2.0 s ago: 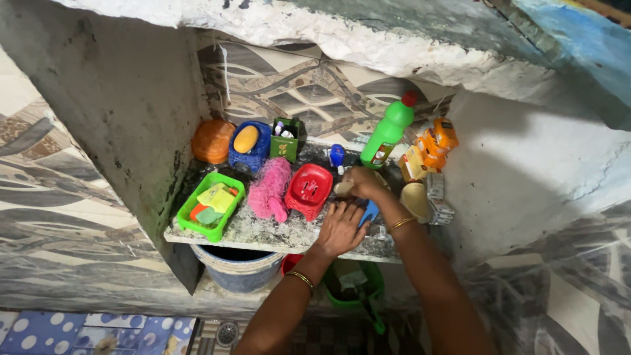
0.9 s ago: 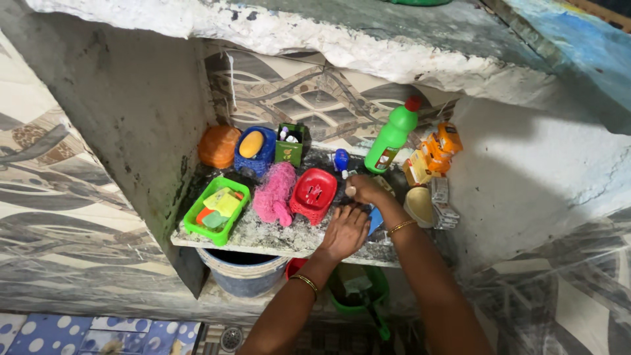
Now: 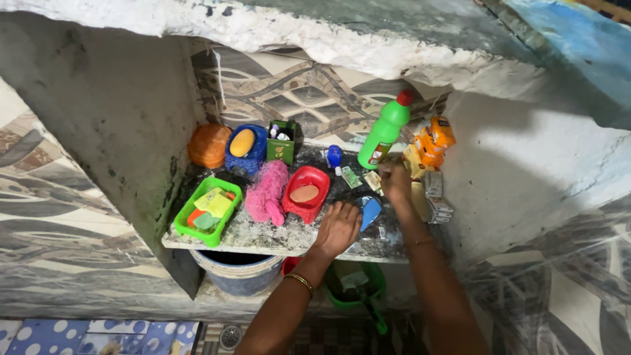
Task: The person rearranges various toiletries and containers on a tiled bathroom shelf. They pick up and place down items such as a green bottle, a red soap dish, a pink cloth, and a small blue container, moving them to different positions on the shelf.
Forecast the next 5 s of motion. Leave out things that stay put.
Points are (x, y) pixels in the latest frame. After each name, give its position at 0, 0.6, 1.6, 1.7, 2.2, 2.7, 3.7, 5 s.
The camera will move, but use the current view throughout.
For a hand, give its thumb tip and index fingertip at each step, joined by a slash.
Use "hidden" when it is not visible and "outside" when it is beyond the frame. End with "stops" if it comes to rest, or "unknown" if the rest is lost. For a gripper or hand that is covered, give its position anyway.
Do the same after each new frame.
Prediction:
small blue bottle with white cap: (335, 157) (335, 157) (347, 182) (346, 179) (398, 163) (402, 150) stops
right hand: (384, 170)/(377, 164) (374, 173)/(377, 158) (349, 179)/(354, 170) (340, 187)/(344, 178) (394, 165)/(402, 164) (401, 151)/(404, 152) (366, 156)/(391, 156) (371, 159)/(398, 156)

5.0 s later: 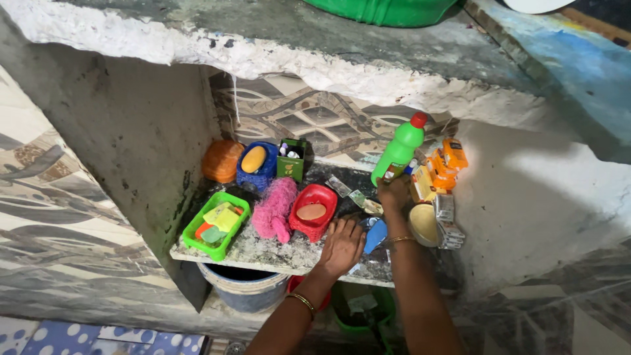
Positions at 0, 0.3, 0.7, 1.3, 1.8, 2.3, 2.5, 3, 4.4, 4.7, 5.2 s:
dark green toothbrush holder: (291, 161) (291, 161) (291, 161) (327, 153) (361, 161) (366, 167) (415, 201) (462, 256) (456, 267) stops
blue soap bar on pale blue holder: (375, 236) (375, 236) (375, 236) (375, 236) (375, 236) (375, 236) (375, 236) (375, 236) (375, 236) (378, 233) (364, 225)
left hand: (364, 236)/(360, 228) (364, 236)/(360, 228) (363, 238)/(358, 230) (362, 229)/(360, 219) (373, 204)/(362, 190) (367, 209)/(353, 195) (382, 229)/(377, 207) (421, 275)/(428, 255) (357, 236)/(350, 221) (368, 252)/(363, 215) (358, 243)/(344, 210)
right hand: (378, 178)/(405, 176) (384, 176)/(412, 176) (307, 173)/(322, 144) (326, 163)/(347, 140) (356, 167)/(381, 152) (362, 172)/(384, 165) (407, 208)/(434, 206) (435, 255)/(475, 263) (386, 258)/(378, 248) (383, 258)/(377, 246) (387, 253)/(389, 238)

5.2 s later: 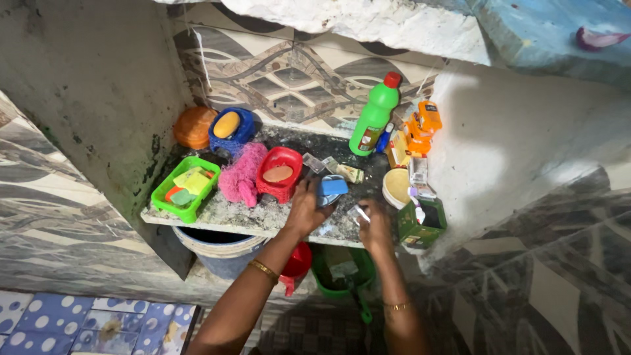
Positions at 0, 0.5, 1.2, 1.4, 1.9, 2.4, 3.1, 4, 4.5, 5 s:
thin tan soap bar: (277, 174) (277, 174) (282, 174) (283, 174) (300, 133) (295, 163) (294, 161) (294, 161) (291, 165) (275, 132)
red soap dish: (279, 174) (279, 174) (286, 169) (286, 170) (303, 131) (299, 160) (295, 162) (295, 162) (293, 163) (276, 130)
pink mesh scrubber: (243, 176) (243, 176) (243, 176) (243, 176) (243, 176) (243, 176) (239, 168) (240, 172) (242, 174) (254, 183)
small white sachet: (361, 214) (368, 198) (361, 203) (358, 204) (360, 207) hidden hidden hidden (357, 208) (357, 208)
left hand: (331, 208)/(317, 176) (340, 179)/(333, 164) (294, 189)/(269, 153) (295, 194)/(266, 154) (310, 150)/(282, 119) (308, 178)/(280, 146) (269, 185)/(256, 166) (263, 192)/(256, 170) (266, 193)/(250, 174) (265, 197)/(256, 187)
right hand: (360, 218)/(362, 204) (365, 199)/(377, 184) (363, 202)/(369, 188) (356, 202)/(362, 193) (357, 204)/(365, 195) (359, 198)/(372, 188) (362, 199)/(371, 189) (353, 190)/(367, 189) (295, 185)/(295, 172) (284, 147)/(279, 137)

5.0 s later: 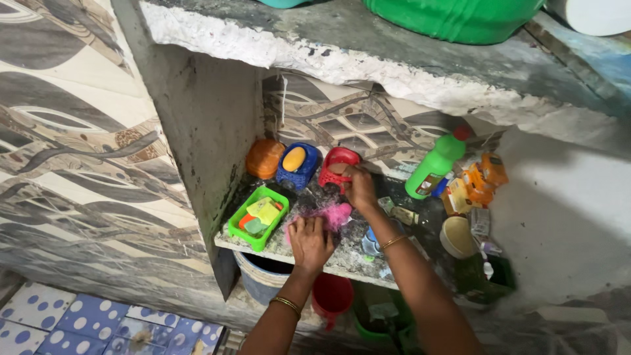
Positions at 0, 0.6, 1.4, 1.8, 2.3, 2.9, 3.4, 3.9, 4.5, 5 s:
pink mesh scrubber: (322, 218) (315, 222) (329, 216) (330, 218) (329, 216) (323, 217) (321, 206) (304, 209) (282, 219) (282, 219)
green soap tray with soap pieces: (258, 217) (258, 217) (253, 216) (253, 205) (246, 194) stops
left hand: (329, 231)/(322, 220) (329, 234)/(321, 223) (327, 231)/(320, 222) (326, 233)/(318, 217) (327, 232)/(317, 216) (329, 232)/(322, 222) (319, 218)/(304, 198) (301, 220)/(280, 197) (362, 253)/(347, 223) (375, 259)/(363, 224)
right hand: (345, 183)/(342, 174) (303, 185)/(313, 164) (256, 253)/(261, 236) (258, 238)/(259, 230) (255, 220)/(252, 212) (365, 222)/(375, 212) (395, 232)/(402, 219) (359, 240)/(377, 219) (377, 234)/(390, 218) (393, 237)/(401, 222)

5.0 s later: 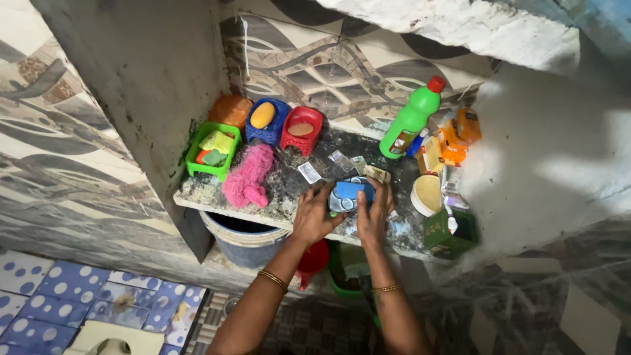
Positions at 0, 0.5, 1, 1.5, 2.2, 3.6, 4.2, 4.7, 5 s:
blue soap bar on pale blue holder: (352, 192) (350, 191) (348, 191) (346, 192) (344, 190) (347, 189) (384, 212) (378, 215) (381, 219)
left hand: (342, 217)/(331, 182) (341, 212)/(328, 182) (338, 212)/(326, 176) (337, 212)/(325, 177) (336, 210)/(318, 173) (336, 203)/(312, 172) (336, 201)/(327, 181) (330, 201)/(325, 184) (330, 200)/(328, 185)
right hand: (360, 194)/(370, 180) (367, 195)/(372, 181) (355, 202)/(365, 181) (351, 207)/(362, 183) (356, 207)/(352, 181) (352, 206)/(360, 176) (375, 226)/(398, 210) (371, 236)/(392, 206) (374, 234)/(400, 214)

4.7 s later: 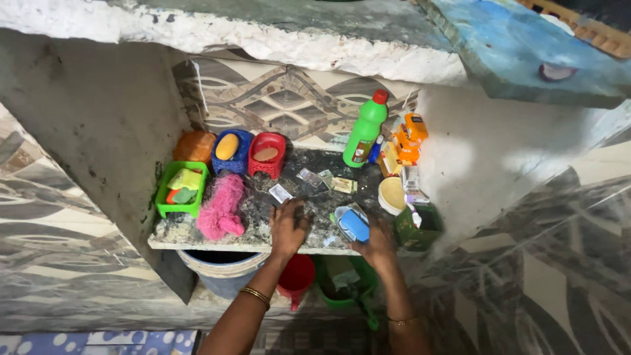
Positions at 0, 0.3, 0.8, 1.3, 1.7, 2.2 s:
blue soap bar on pale blue holder: (354, 224) (357, 227) (389, 245) (382, 230) (376, 224) (374, 224)
left hand: (307, 216)/(301, 201) (307, 215)/(303, 201) (359, 232)/(359, 216) (321, 221)/(314, 212) (340, 213)/(343, 199) (342, 202)/(347, 189)
right hand: (350, 245)/(366, 214) (352, 242)/(374, 220) (377, 257)/(401, 245) (369, 240)/(393, 235) (362, 233)/(389, 227) (361, 236)/(390, 225)

